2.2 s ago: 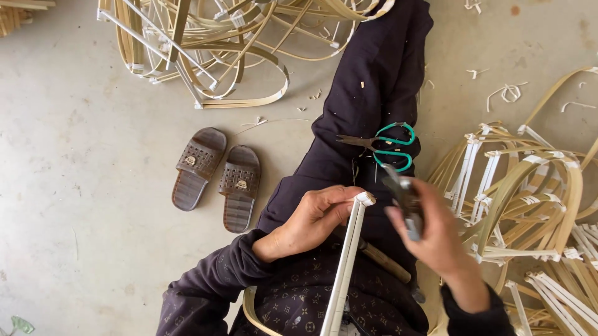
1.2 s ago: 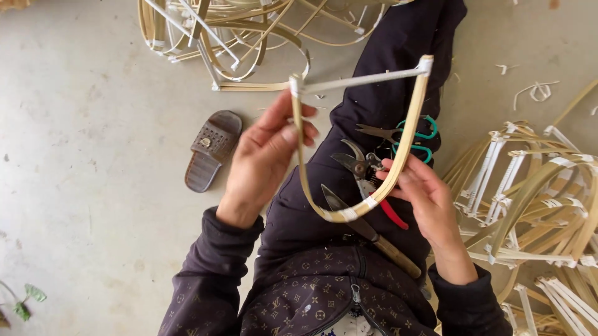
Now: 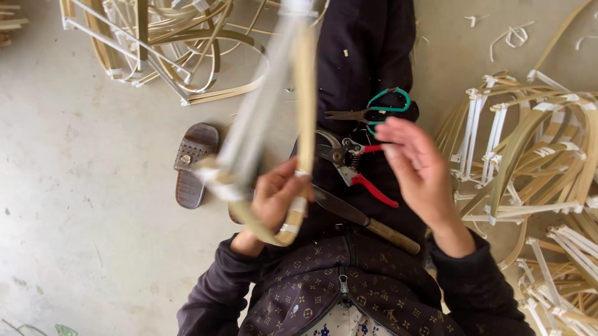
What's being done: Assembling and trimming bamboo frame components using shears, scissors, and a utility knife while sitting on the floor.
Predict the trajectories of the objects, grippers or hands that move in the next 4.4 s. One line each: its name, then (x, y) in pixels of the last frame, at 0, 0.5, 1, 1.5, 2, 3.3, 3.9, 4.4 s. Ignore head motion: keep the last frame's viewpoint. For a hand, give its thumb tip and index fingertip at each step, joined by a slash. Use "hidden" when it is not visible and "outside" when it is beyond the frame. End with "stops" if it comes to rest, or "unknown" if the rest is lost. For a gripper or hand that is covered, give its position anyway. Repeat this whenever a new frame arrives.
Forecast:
U-shaped bamboo frame with white crossbar: (271, 159) (309, 155) (368, 175) (408, 184) (401, 181) (420, 182) (424, 194) (382, 202)
dark grey-green cloth: hidden hidden (462, 242) (350, 166) (348, 162) (439, 97) (444, 112) (385, 123)
left hand: (303, 178)/(312, 164) (297, 168)/(304, 150) (303, 165)/(322, 150) (317, 178)/(337, 164) (314, 174)/(333, 159) (335, 208)/(348, 205) (332, 214)/(347, 204) (285, 147)/(319, 158)
right hand: (385, 153)/(384, 124) (425, 276)/(425, 266) (459, 245)/(467, 236) (331, 179)/(331, 162) (330, 169)/(331, 157) (423, 87)/(428, 78) (438, 101)/(443, 90) (368, 123)/(367, 111)

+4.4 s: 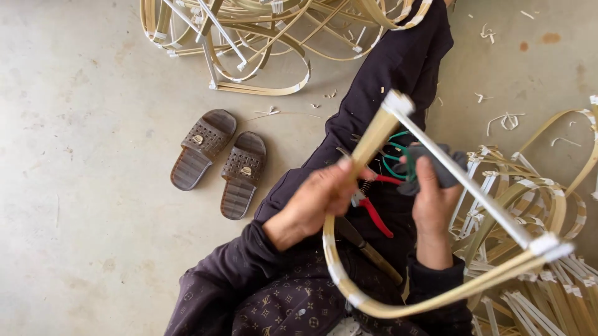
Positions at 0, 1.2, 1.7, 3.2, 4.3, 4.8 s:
U-shaped bamboo frame with white crossbar: (420, 233) (466, 213) (467, 213) (457, 223) (383, 207) (345, 5)
dark grey-green cloth: (432, 168) (384, 175) (395, 177) (402, 185) (390, 182) (429, 251)
left hand: (345, 160)/(367, 180) (379, 297)/(382, 265) (367, 294)/(374, 261) (367, 205)/(363, 159) (352, 221)/(361, 209) (253, 52)/(244, 30)
right hand: (417, 163)/(418, 154) (370, 175)/(368, 167) (390, 169)/(382, 150) (390, 175)/(385, 171) (383, 177)/(389, 169) (416, 252)/(424, 248)

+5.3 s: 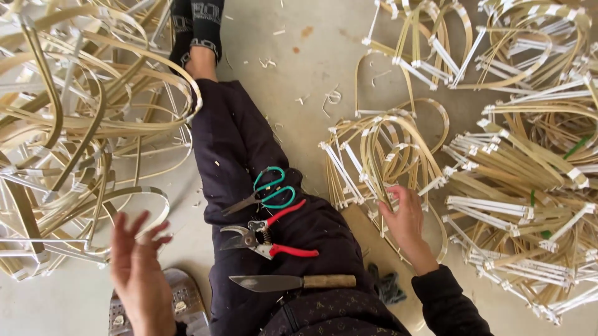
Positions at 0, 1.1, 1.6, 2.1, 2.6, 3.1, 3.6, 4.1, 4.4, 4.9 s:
red-handled pruning shears: (263, 237) hidden (258, 249) (234, 215) (284, 194) (266, 213) (235, 233) (272, 206) (222, 243) (183, 299)
U-shaped bamboo frame with white crossbar: (397, 163) (242, 230) (248, 246) (295, 279) (306, 302) (276, 249) (296, 279) (306, 300) (286, 283) (231, 276)
left hand: (136, 237)/(113, 213) (147, 247)/(167, 224) (176, 254)/(198, 237) (239, 271)/(253, 256) (230, 258)/(241, 236) (143, 276)/(129, 249) (225, 266)/(218, 237) (228, 251)/(232, 236) (198, 243)/(200, 228) (134, 247)/(147, 232)
right hand: (381, 204)/(393, 192) (267, 260)/(258, 214) (285, 252)/(259, 221) (248, 233)/(233, 214) (299, 188)/(301, 174) (283, 232)/(270, 198) (263, 244)/(252, 227) (303, 195)/(308, 161) (277, 227)/(261, 191) (260, 264)/(243, 235)

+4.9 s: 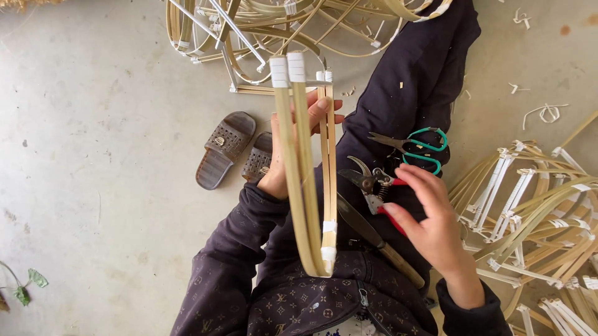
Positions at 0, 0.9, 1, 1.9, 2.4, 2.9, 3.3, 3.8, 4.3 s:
U-shaped bamboo frame with white crossbar: (306, 177) (447, 156) (468, 159) (502, 210) (502, 200) (473, 164) (437, 180) (421, 201) (423, 213)
left hand: (321, 98)/(331, 93) (381, 239)/(392, 160) (383, 253)/(397, 180) (392, 267)/(426, 228) (389, 265)/(418, 221) (364, 167)/(368, 124) (404, 199)/(388, 136) (386, 153)/(390, 148) (356, 122)/(394, 122)
right hand: (387, 206)/(400, 171) (450, 190)/(450, 162) (453, 188)/(448, 165) (421, 189)/(459, 148) (428, 184)/(453, 152) (504, 214)/(504, 201) (445, 286)/(453, 251) (419, 294)/(410, 279) (438, 309)/(422, 293)

